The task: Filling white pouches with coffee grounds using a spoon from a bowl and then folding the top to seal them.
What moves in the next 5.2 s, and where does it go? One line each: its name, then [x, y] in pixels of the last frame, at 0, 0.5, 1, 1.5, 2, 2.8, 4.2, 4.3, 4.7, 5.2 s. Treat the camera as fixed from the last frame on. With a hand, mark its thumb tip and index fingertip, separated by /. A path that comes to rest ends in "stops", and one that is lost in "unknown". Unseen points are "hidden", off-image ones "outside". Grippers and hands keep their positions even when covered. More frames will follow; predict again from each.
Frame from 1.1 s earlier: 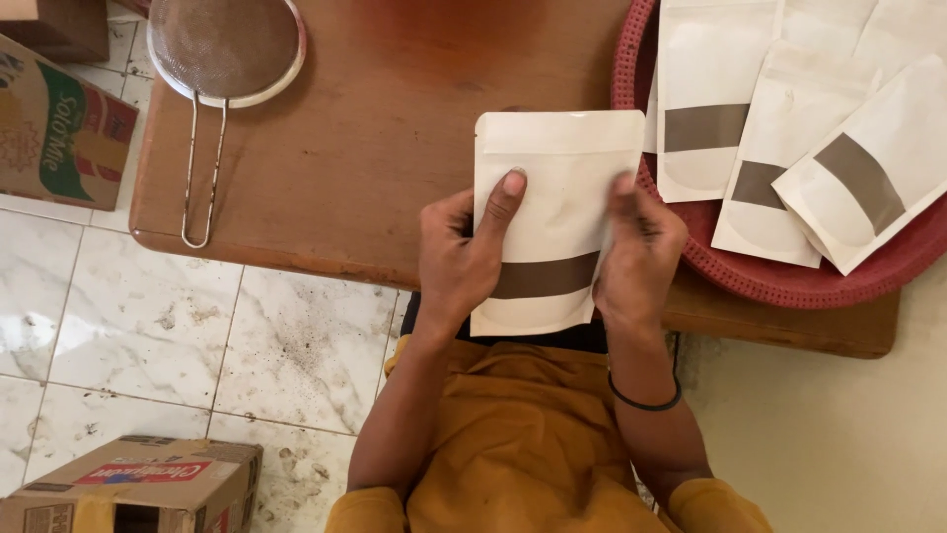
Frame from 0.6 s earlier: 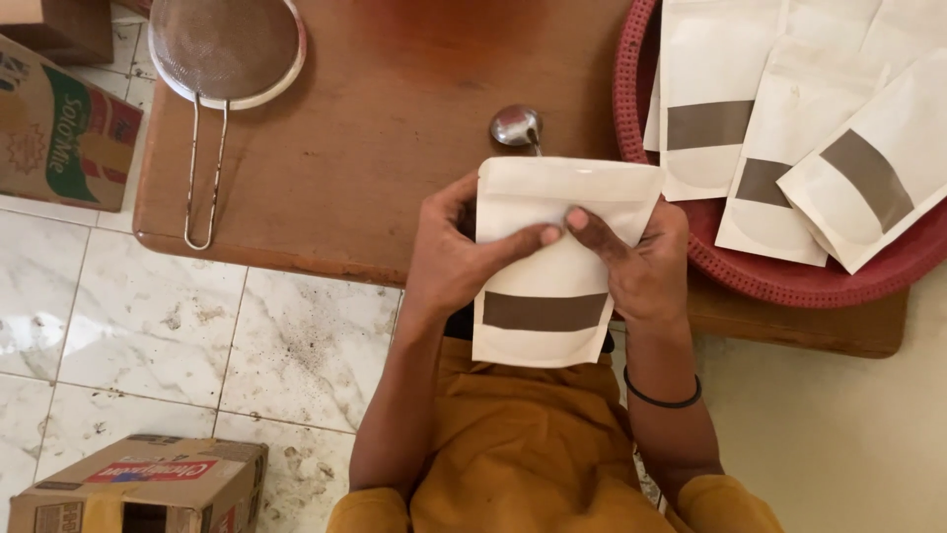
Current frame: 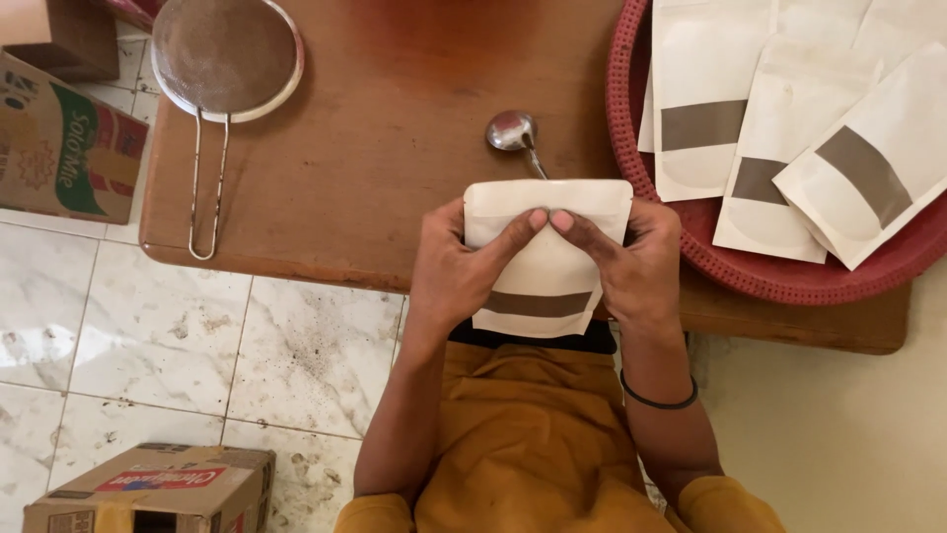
white paper pouch with window: [545, 256] [551, 259] [548, 258] [557, 237] [563, 220] [553, 145] [540, 115] [518, 119] [585, 115] [579, 134]
left hand: [550, 215]/[533, 217] [559, 216]/[538, 212] [519, 214]/[505, 215] [589, 249]/[531, 182] [546, 206]/[526, 177] [567, 220]/[525, 176] [563, 259]/[522, 139] [526, 224]/[497, 146] [553, 218]/[518, 156] [495, 192]/[512, 245]
right hand: [553, 214]/[561, 207] [563, 213]/[581, 197] [588, 217]/[611, 206] [620, 184]/[624, 198] [653, 159]/[637, 167] [604, 193]/[596, 196] [536, 247]/[559, 187] [543, 261]/[542, 197] [559, 234]/[611, 167] [567, 224]/[586, 196]

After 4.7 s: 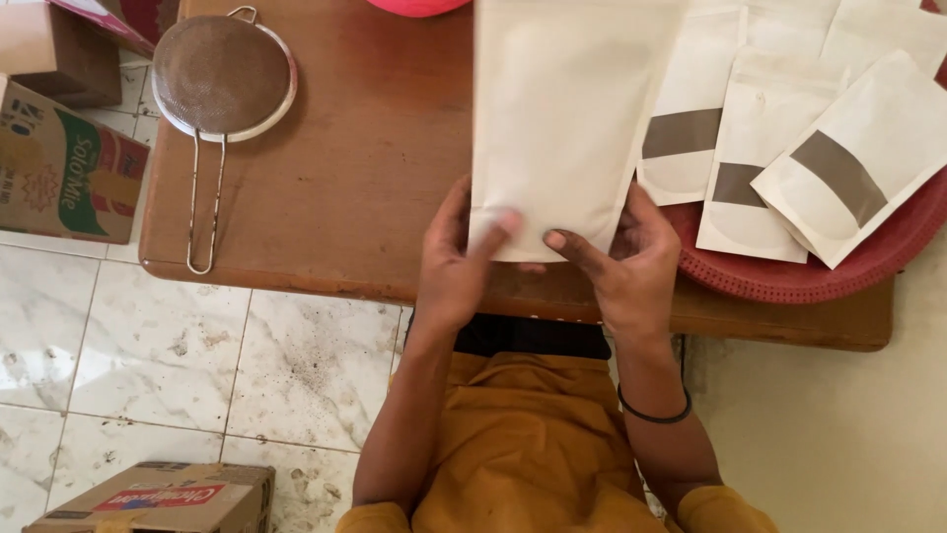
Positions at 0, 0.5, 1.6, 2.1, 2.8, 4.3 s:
white paper pouch with window: [564, 126] [558, 144] [534, 237] [541, 265] [549, 265] [712, 154]
left hand: [535, 224]/[502, 167] [481, 200]/[499, 251] [544, 224]/[522, 245] [542, 221]/[515, 248] [535, 217]/[523, 237] [739, 66]/[800, 44]
right hand: [544, 239]/[592, 175] [550, 229]/[568, 203] [535, 248]/[563, 207] [547, 227]/[570, 213] [563, 222]/[582, 213] [803, 245]/[809, 222]

